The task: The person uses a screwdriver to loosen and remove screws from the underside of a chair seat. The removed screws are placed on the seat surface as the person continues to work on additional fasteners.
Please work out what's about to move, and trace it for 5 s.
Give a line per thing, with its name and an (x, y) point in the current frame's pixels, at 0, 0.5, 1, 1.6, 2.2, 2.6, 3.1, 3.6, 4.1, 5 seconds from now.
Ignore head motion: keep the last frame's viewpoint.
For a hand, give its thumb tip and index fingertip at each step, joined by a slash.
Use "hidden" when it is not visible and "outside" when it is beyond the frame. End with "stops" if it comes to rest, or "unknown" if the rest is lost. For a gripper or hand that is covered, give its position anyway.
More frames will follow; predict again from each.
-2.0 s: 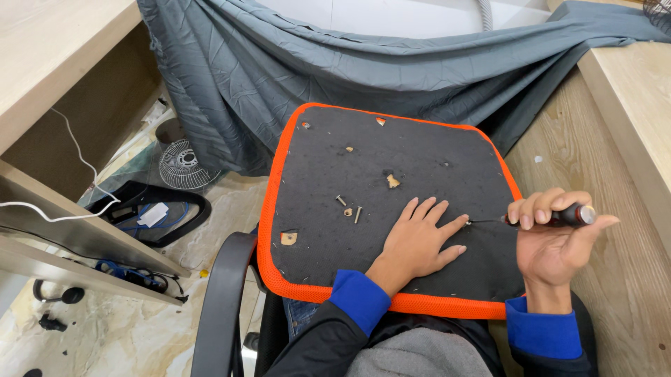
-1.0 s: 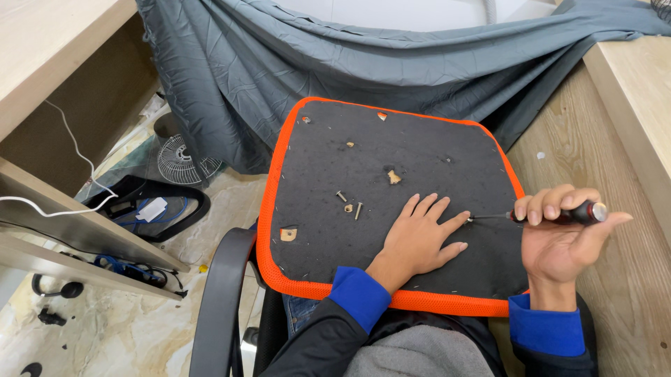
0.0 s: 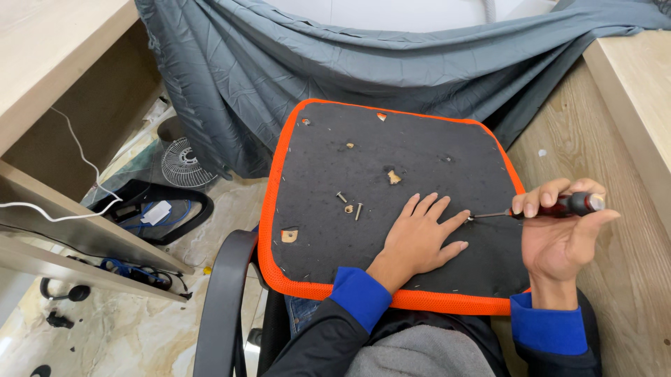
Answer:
red and black screwdriver: (554, 208) (557, 211) (556, 210) (560, 213) (555, 209) (552, 209) (535, 200) stops
right hand: (623, 220)/(564, 212) (624, 222)/(562, 214) (626, 226)/(569, 207) (629, 224)/(565, 219) (618, 223)/(566, 209) (616, 222)/(566, 206) (552, 201)/(587, 176) (556, 202)/(585, 171) (553, 199)/(583, 168) (564, 196)/(592, 171)

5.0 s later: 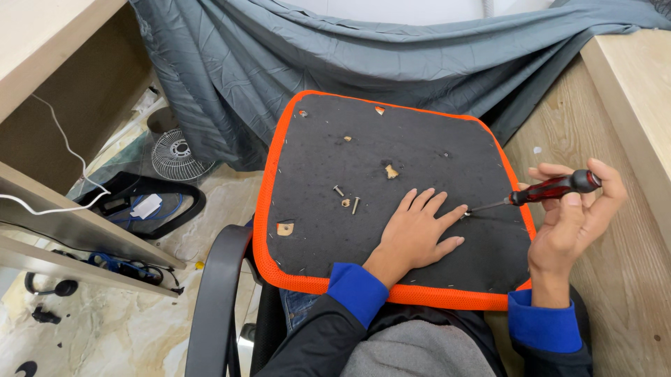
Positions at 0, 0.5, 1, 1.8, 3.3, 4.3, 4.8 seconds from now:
left hand: (461, 241)/(464, 206) (461, 242)/(460, 213) (462, 247)/(467, 222) (471, 245)/(468, 214) (464, 249)/(464, 234) stops
right hand: (564, 191)/(593, 166) (557, 186)/(593, 163) (559, 180)/(593, 160) (558, 179)/(588, 156) (557, 183)/(581, 159) (543, 181)/(588, 151) (545, 184)/(584, 158)

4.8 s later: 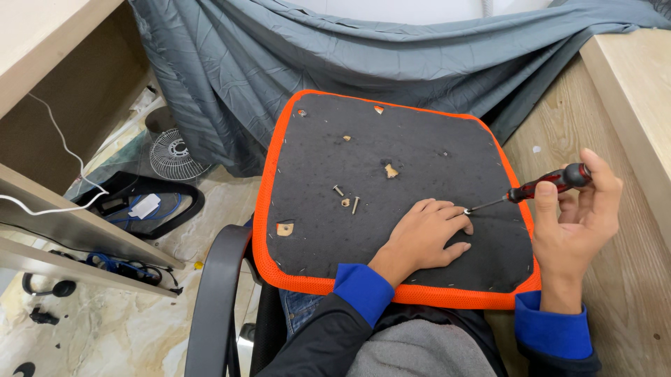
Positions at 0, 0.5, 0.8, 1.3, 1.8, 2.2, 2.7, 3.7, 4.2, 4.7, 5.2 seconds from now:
right hand: (545, 184)/(585, 158) (556, 186)/(589, 154) (543, 182)/(587, 154) (549, 188)/(590, 162) (553, 189)/(592, 159) (555, 191)/(594, 165) (564, 186)/(601, 159) (547, 187)/(585, 167) (552, 189)/(587, 166) (559, 189)/(595, 159) (551, 185)/(591, 161)

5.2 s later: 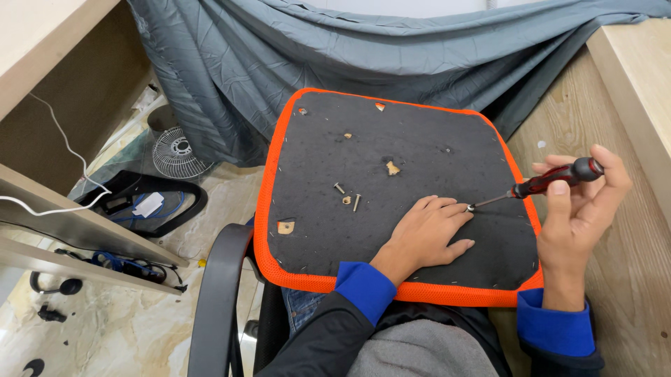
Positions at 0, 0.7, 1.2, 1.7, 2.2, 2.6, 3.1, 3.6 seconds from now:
left hand: (469, 245)/(467, 215) (469, 244)/(471, 212) (470, 245)/(472, 213) (472, 245)/(472, 213) (472, 240)/(469, 201) (471, 239)/(467, 204) (470, 240)/(465, 209) (470, 242)/(468, 217)
right hand: (552, 180)/(593, 155) (556, 182)/(590, 157) (558, 182)/(593, 158) (553, 179)/(594, 157) (555, 183)/(592, 163) (561, 182)/(598, 163) (571, 183)/(605, 158) (568, 180)/(606, 157)

